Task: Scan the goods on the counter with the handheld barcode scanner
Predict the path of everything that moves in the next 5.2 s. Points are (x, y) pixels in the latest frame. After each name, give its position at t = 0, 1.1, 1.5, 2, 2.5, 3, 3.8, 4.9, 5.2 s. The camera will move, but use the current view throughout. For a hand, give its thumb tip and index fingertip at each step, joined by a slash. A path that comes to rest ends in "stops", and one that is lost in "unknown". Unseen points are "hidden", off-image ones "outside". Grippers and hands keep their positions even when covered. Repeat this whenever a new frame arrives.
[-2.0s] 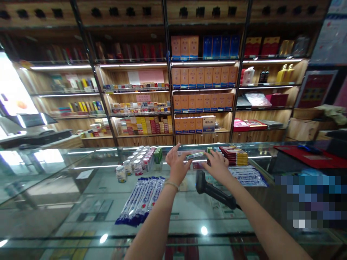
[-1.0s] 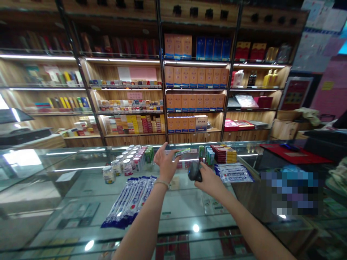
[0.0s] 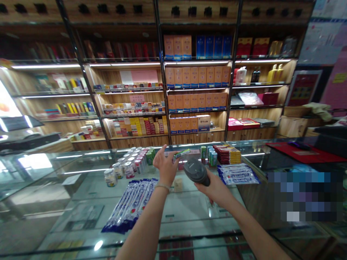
black handheld barcode scanner: (200, 175) (199, 179) (199, 186) (200, 191) stops
small green gum pack: (182, 153) (182, 153) (182, 152) (183, 151) (184, 151) (188, 155) (190, 158) (148, 159) (146, 161)
left hand: (178, 158)/(177, 153) (178, 158)/(178, 153) (178, 157)/(178, 153) (179, 157)/(178, 152) (181, 157)/(179, 152) (187, 160)/(185, 157) (185, 155)/(185, 152) (144, 161)/(146, 161) (141, 165)/(142, 165)
right hand: (195, 184)/(193, 174) (196, 187)/(200, 177) (195, 194)/(199, 182) (198, 164)/(201, 154) (191, 156)/(189, 149) (191, 154)/(191, 153) (193, 155)/(191, 154) (153, 161)/(152, 159) (149, 164)/(149, 162)

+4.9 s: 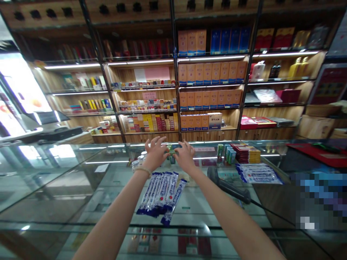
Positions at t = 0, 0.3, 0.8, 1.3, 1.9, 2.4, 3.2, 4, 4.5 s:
small green gum pack: (171, 152) (168, 154) (167, 158) (167, 158) (167, 158) (168, 156) stops
left hand: (167, 154)/(169, 153) (163, 157)/(165, 157) (162, 157)/(164, 157) (163, 158)/(165, 154) (163, 155)/(166, 150) (164, 154)/(166, 151) (167, 153)/(167, 143) (180, 147)/(179, 139) (199, 145)/(197, 138)
right hand: (174, 154)/(174, 152) (170, 157)/(169, 155) (169, 157)/(169, 155) (172, 161)/(171, 153) (171, 159)/(169, 152) (171, 158)/(169, 151) (170, 160)/(171, 145) (190, 153)/(191, 143) (211, 150)/(211, 141)

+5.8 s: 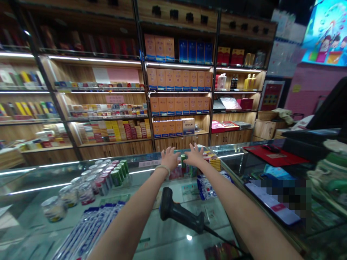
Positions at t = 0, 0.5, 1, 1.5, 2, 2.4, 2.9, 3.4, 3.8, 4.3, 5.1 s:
small green gum pack: (184, 162) (183, 163) (181, 164) (173, 172) (169, 172) (164, 174) (163, 173) (163, 170) (165, 171) stops
left hand: (179, 162)/(181, 155) (181, 161)/(182, 158) (178, 162)/(178, 162) (170, 171)/(171, 170) (164, 171)/(166, 167) (160, 175)/(162, 171) (159, 180)/(160, 173) (156, 178)/(156, 173) stops
right hand: (184, 161)/(184, 155) (186, 158)/(185, 157) (183, 161)/(183, 160) (176, 169)/(176, 168) (172, 169)/(170, 165) (168, 174)/(166, 169) (169, 173)/(168, 169) (173, 170)/(172, 166) (176, 173)/(174, 167) (174, 172)/(171, 166) (167, 224)/(176, 196)

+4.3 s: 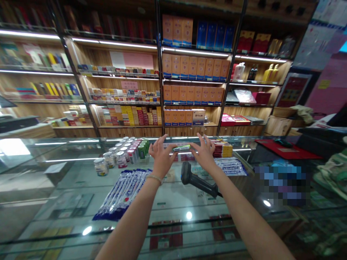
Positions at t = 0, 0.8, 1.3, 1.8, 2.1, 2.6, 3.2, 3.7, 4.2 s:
black handheld barcode scanner: (196, 181) (193, 179) (192, 177) (194, 169) (196, 169) (195, 172) (195, 171) (191, 173) (193, 177)
right hand: (191, 149)/(189, 145) (185, 186)/(192, 168) (189, 183)/(194, 175) (194, 177)/(193, 168) (194, 179)/(193, 168) (193, 184)/(192, 173) (196, 178)/(198, 170) (190, 180)/(194, 172) (186, 174)/(193, 167)

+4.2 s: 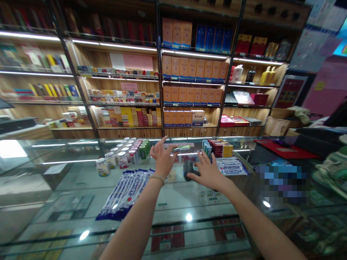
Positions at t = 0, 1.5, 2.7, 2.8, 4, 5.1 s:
small green gum pack: (183, 147) (184, 150) (187, 152) (186, 151) (144, 150) (139, 152)
left hand: (176, 153)/(177, 148) (181, 156)/(180, 153) (181, 151)/(182, 148) (181, 150)/(182, 148) (141, 150)/(142, 148) (138, 156)/(138, 156)
right hand: (188, 173)/(194, 166) (189, 150)/(186, 149) (190, 150)/(188, 149) (190, 149)/(187, 148) (150, 148)/(149, 147) (145, 155)/(145, 154)

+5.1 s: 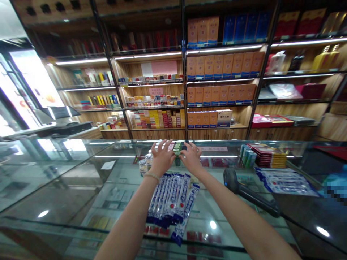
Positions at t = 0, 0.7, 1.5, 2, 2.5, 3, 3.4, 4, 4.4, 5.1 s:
small green gum pack: (177, 152) (177, 160) (177, 159) (176, 158) (177, 155) stops
left hand: (174, 157)/(174, 157) (172, 159)/(173, 155) (172, 160)/(173, 155) (172, 159)/(173, 154) (173, 158)/(173, 145) (174, 153)/(173, 143) (175, 144)/(173, 137) (201, 141)/(199, 132) (221, 142)/(218, 132) (248, 144)/(244, 133)
right hand: (180, 156)/(179, 154) (180, 159)/(179, 156) (182, 162)/(179, 154) (182, 161)/(178, 153) (180, 161)/(178, 149) (182, 158)/(182, 145) (183, 147)/(183, 137) (214, 144)/(213, 134) (234, 145)/(232, 135) (252, 146)/(250, 136)

